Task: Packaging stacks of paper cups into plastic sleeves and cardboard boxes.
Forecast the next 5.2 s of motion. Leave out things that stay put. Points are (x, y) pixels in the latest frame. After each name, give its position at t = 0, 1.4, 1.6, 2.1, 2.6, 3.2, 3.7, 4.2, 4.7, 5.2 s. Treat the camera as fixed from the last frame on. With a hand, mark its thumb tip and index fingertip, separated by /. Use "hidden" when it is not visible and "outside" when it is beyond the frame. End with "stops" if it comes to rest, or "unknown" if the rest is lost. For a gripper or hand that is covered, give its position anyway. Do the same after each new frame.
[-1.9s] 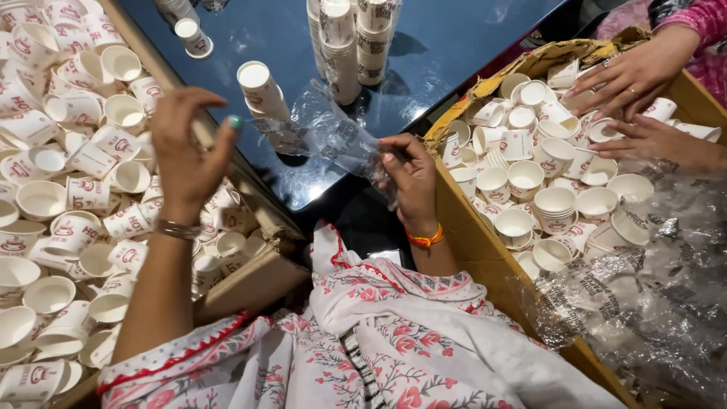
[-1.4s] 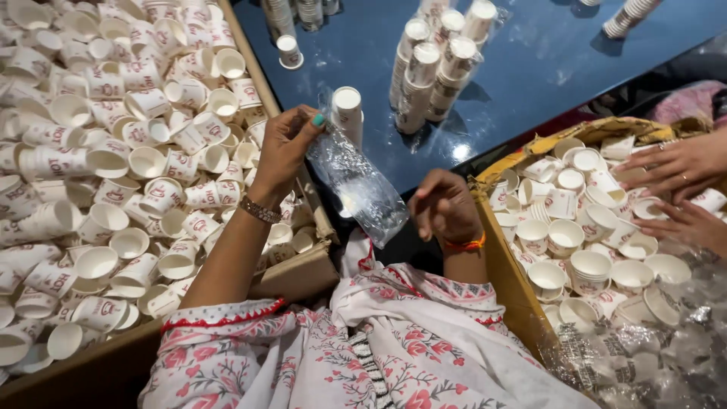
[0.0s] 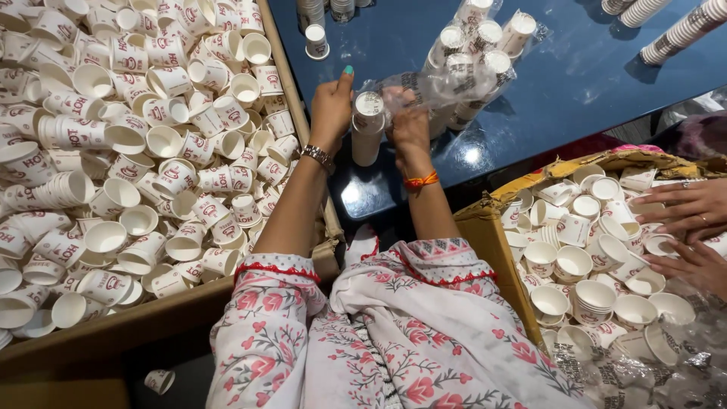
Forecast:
clear plastic sleeve: (437, 86) (444, 138) (439, 129) (416, 151) (391, 175) (385, 180) (437, 111) (418, 100) stops
tall stack of paper cups: (367, 128) (441, 138) (440, 129) (417, 151) (391, 175) (386, 181) (437, 111) (418, 100) stops
left hand: (350, 69)/(349, 105) (402, 111)/(394, 117) (399, 117)/(385, 120) (381, 100)/(367, 109) (401, 113)/(397, 100) (396, 130)/(395, 115) (335, 121)/(340, 99) (51, 241)/(38, 230) (196, 176)/(192, 149) (245, 187)/(224, 152)
right hand: (392, 102)/(397, 103) (407, 123)/(416, 114) (417, 114)/(423, 106) (432, 116)/(420, 114) (411, 123)/(413, 118) (383, 155)/(404, 128) (402, 142)/(432, 130) (355, 154)/(357, 150) (228, 199)/(224, 177) (233, 167)/(228, 144)

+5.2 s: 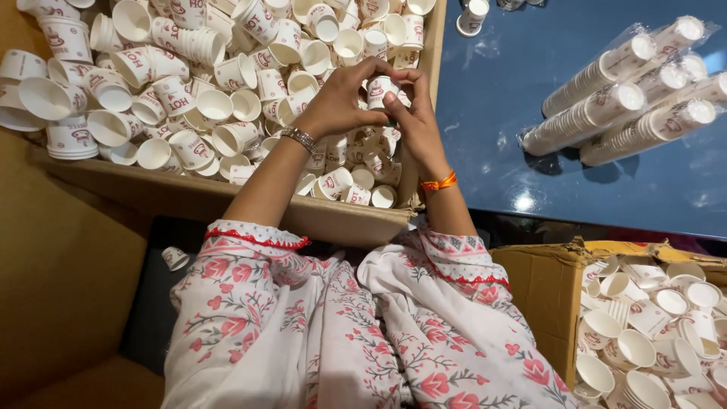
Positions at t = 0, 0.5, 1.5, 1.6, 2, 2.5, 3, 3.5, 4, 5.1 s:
small bunch of nested paper cups: (381, 92) (386, 102) (386, 110) (385, 108) (383, 109) (380, 124) (379, 121) (377, 119) (374, 119) (382, 97)
white printed paper cup: hidden hidden (371, 39) (383, 54) hidden hidden hidden hidden hidden hidden
left hand: (390, 119)/(393, 77) (355, 106)/(365, 91) (371, 56)/(359, 22) (382, 77)/(372, 34) (380, 64)/(398, 72) (366, 132)/(373, 102) (348, 73)/(353, 61) (312, 78)/(286, 2) (261, 26)/outside (380, 99)/(406, 73)
right hand: (389, 95)/(395, 73) (382, 108)/(385, 80) (375, 130)/(391, 64) (378, 128)/(400, 60) (376, 126)/(383, 80) (362, 130)/(372, 111) (366, 124)/(378, 85) (364, 129)/(378, 84) (363, 133)/(375, 88) (376, 131)/(397, 64)

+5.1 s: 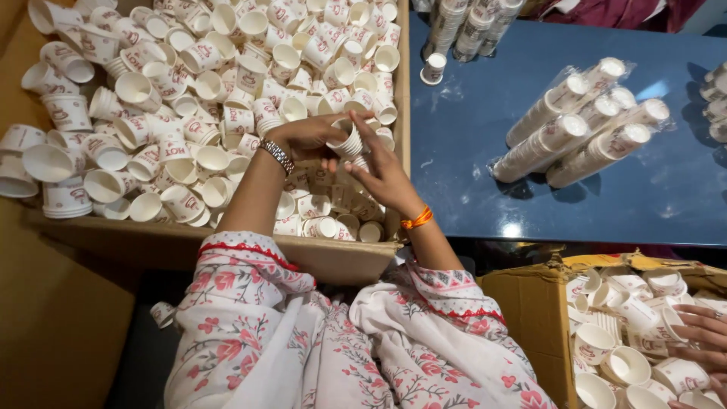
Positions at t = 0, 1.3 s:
small bunch of nested paper cups: (346, 141) (361, 146)
left hand: (345, 143)/(365, 119) (341, 168)/(330, 153)
right hand: (344, 170)/(353, 112) (349, 150)/(362, 123)

